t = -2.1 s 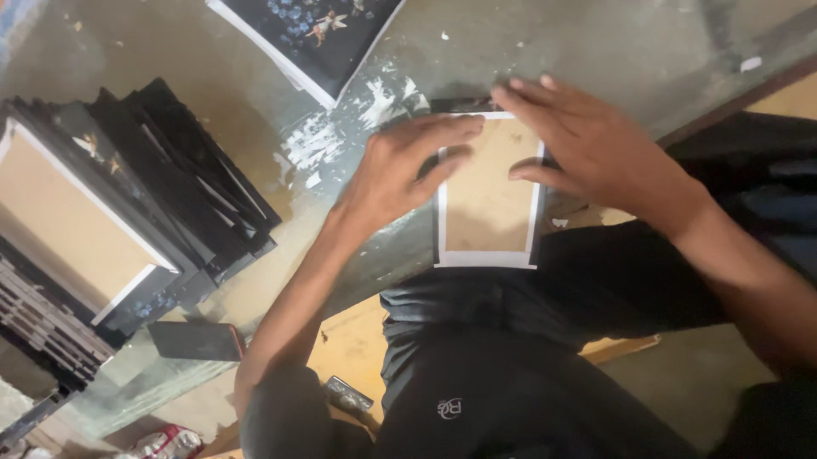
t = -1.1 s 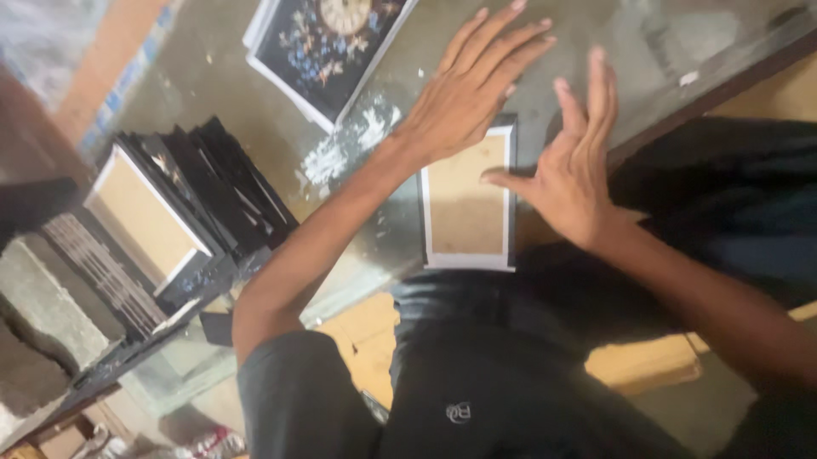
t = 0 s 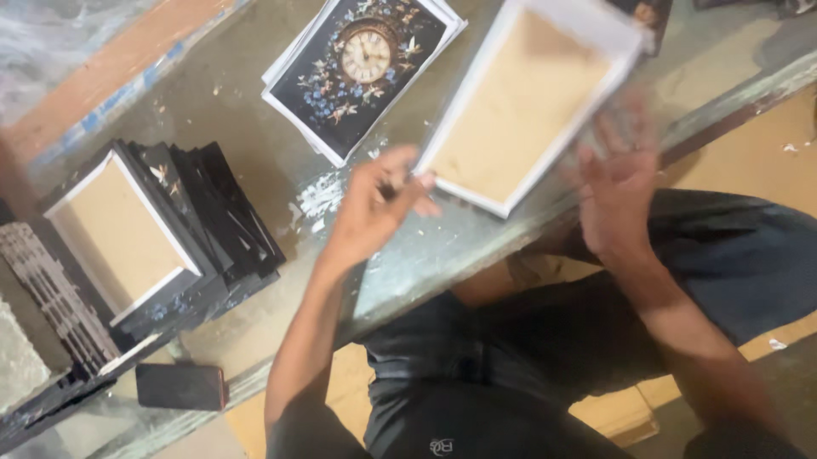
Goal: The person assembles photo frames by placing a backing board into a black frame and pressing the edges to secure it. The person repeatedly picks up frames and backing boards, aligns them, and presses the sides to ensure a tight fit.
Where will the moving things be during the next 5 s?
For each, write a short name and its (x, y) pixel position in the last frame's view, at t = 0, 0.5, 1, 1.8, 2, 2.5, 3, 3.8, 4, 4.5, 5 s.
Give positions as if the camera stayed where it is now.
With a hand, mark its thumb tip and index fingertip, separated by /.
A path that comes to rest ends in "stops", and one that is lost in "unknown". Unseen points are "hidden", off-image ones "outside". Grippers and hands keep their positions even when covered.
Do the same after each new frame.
board wrapped in clock print: (530, 102) (529, 146) (493, 178) (471, 204) (473, 204) (461, 202) (469, 204) (478, 212) (476, 203) (464, 179) (445, 159)
left hand: (432, 172)/(433, 151) (445, 182)/(454, 191) (438, 146)/(457, 139) (426, 152)/(439, 150) (437, 156)/(440, 144) (434, 171)/(429, 130) (440, 186)/(452, 150) (544, 106)/(566, 59) (546, 100)/(583, 58) (477, 120)/(452, 119) (442, 129)/(436, 101)
right hand: (579, 157)/(629, 112) (646, 124)/(569, 109) (567, 135)/(544, 151) (522, 151)/(521, 152) (517, 151)/(518, 146) (494, 151)/(495, 144) (475, 208)/(464, 151) (481, 216)/(547, 132) (477, 213)/(562, 127) (472, 238)/(513, 138) (499, 209)/(555, 131)

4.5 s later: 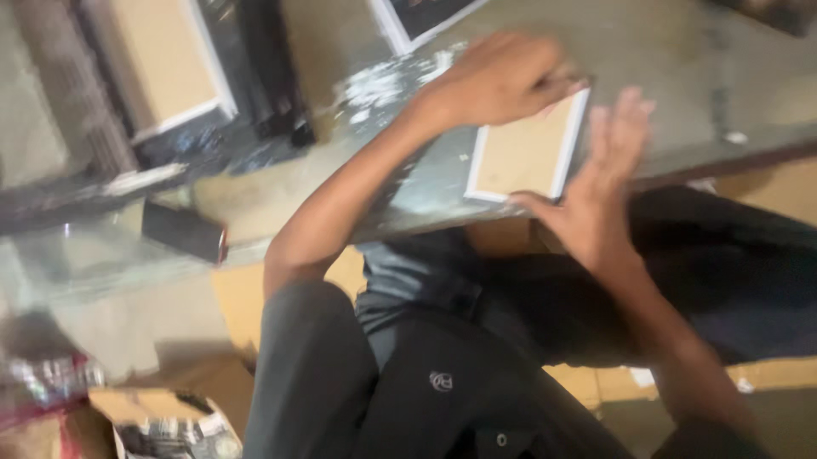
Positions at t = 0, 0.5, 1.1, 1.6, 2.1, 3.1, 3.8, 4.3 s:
board wrapped in clock print: (526, 144) (529, 102) (186, 52) (163, 28) stops
board wrapped in clock print: (428, 13) (428, 13) (428, 13) outside outside (556, 188) (557, 166) (550, 155)
left hand: (568, 84)/(540, 75) (547, 63)/(549, 34) (267, 83)/(264, 50) outside outside (523, 170)/(593, 132) (508, 139)/(539, 105) (465, 148)/(494, 97)
right hand: (511, 206)/(603, 112) (547, 189)/(651, 120) (578, 153)/(652, 89) (603, 133)/(600, 114) (608, 133)/(608, 110) (620, 178)/(619, 147) (558, 158)/(575, 97) (556, 159)/(670, 82)

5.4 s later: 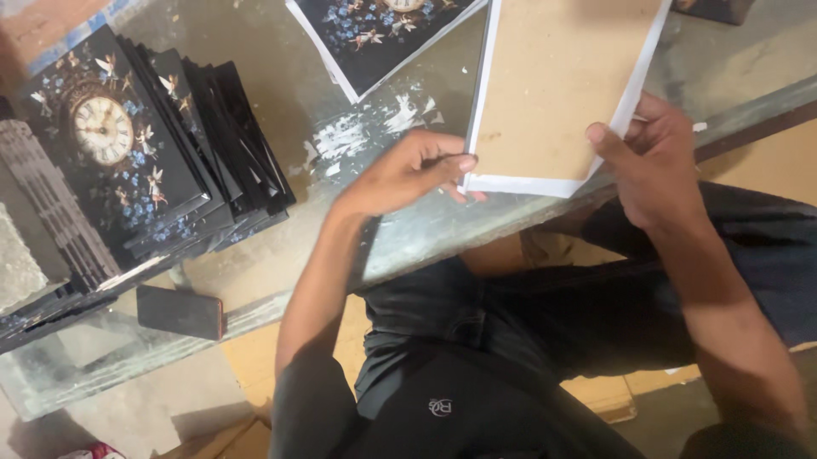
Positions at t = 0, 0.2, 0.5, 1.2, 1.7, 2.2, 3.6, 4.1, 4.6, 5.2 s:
board wrapped in clock print: (562, 83) (561, 84) (557, 88) (540, 115) (466, 58) (490, 70) (512, 165) (498, 221) (507, 167) (503, 173)
left hand: (474, 164)/(490, 167) (474, 176)/(471, 183) (474, 151)/(468, 172) (484, 216)/(475, 111) (524, 148)/(524, 140) (450, 143)/(461, 167) (447, 194)/(464, 126) (452, 219)/(489, 169) (452, 170)/(475, 125) (410, 182)/(418, 144)
right hand: (588, 132)/(584, 100) (586, 130)/(586, 96) (579, 141)/(583, 104) (576, 147)/(575, 122) (536, 179)/(554, 131) (553, 158)/(557, 131) (605, 136)/(589, 117) (565, 200)/(540, 174) (556, 146)/(543, 127) (519, 189)/(584, 108)

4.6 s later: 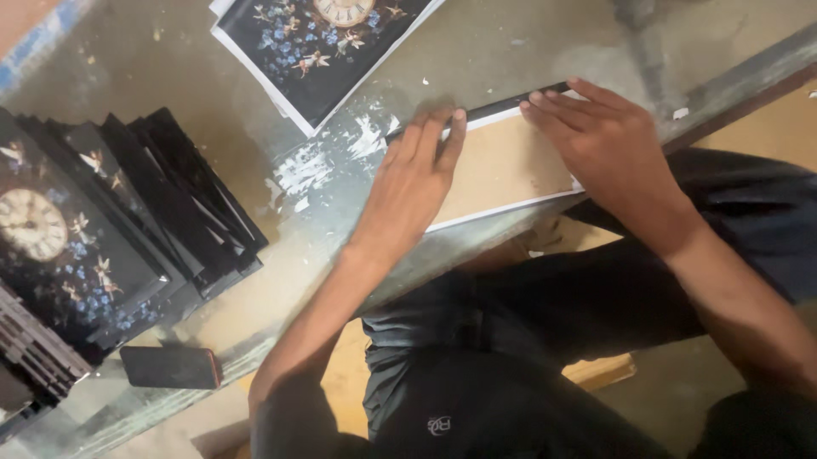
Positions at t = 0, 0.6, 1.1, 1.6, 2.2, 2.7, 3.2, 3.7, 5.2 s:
board wrapped in clock print: (495, 159) (492, 167) (517, 163) (512, 172) (509, 174) (504, 183) (500, 187) (495, 186) (490, 184)
left hand: (434, 168)/(454, 115) (390, 187)/(392, 144) (479, 189)/(484, 142) (464, 92)/(484, 93) (451, 89)/(483, 109) (470, 109)/(477, 109) (443, 123)/(459, 106) (460, 156)/(471, 129) (522, 101)/(493, 92)
right hand: (549, 130)/(532, 109) (511, 185)/(578, 79) (556, 172)/(678, 57) (616, 92)/(574, 103) (573, 103)/(559, 101) (565, 111)/(554, 99) (535, 118)/(532, 96) (505, 180)/(497, 97) (487, 219)/(551, 104)

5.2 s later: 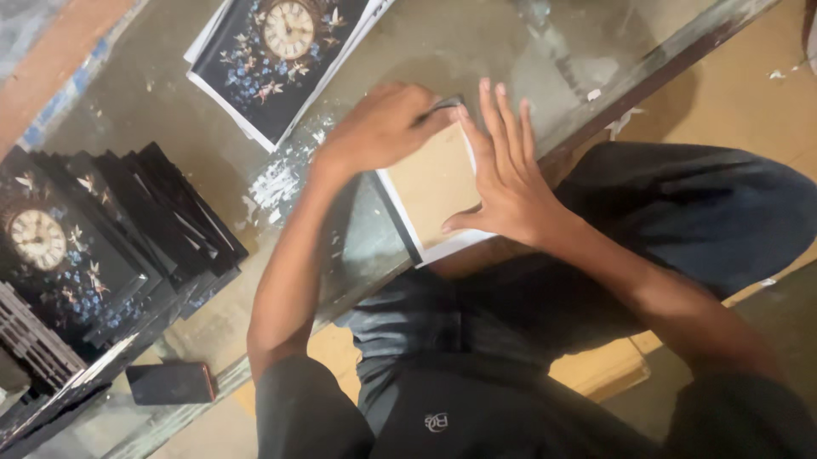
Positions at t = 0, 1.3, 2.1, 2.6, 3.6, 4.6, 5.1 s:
board wrapped in clock print: (437, 185) (448, 176) (432, 186) (430, 185) (421, 186) (100, 237) (80, 232)
left hand: (450, 109)/(428, 106) (389, 126)/(423, 129) (388, 145)/(396, 127) (411, 174)/(422, 146) (499, 69)/(508, 31) (157, 268)/(88, 263) (280, 104)/(231, 73)
right hand: (443, 219)/(472, 107) (502, 96)/(482, 114) (462, 133)/(454, 114) (456, 169)/(442, 123) (445, 173)/(502, 80) (441, 177)/(440, 97) (431, 164)/(428, 84)

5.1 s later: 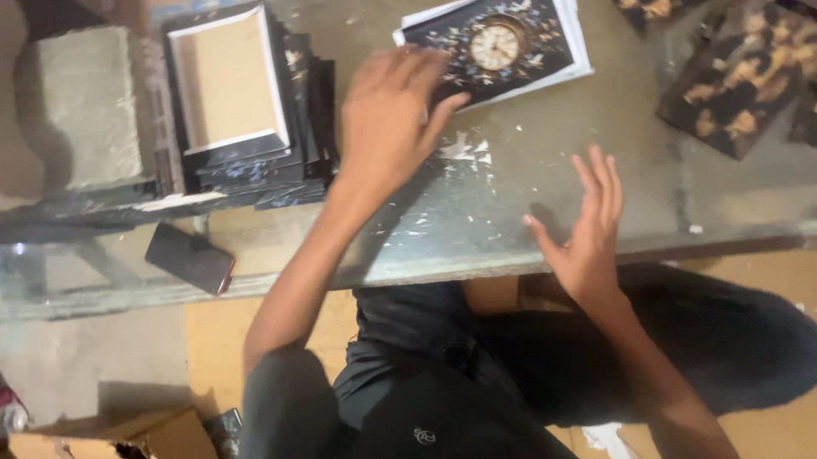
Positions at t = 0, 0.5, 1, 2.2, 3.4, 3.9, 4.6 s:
board wrapped in clock print: (489, 51) (491, 45) (537, 17) (548, 226) (547, 232) (550, 219) (545, 218)
left hand: (456, 104)/(435, 60) (556, 75)/(556, 72) (545, 60)/(539, 46) (491, 206)/(536, 175) (506, 228)/(521, 206) (494, 210)/(532, 180) (505, 230)/(527, 201)
right hand: (529, 219)/(577, 160) (574, 219)/(632, 168) (579, 194)/(645, 139) (576, 212)/(581, 198) (602, 214)/(604, 186) (553, 213)/(556, 163) (526, 244)/(549, 191)

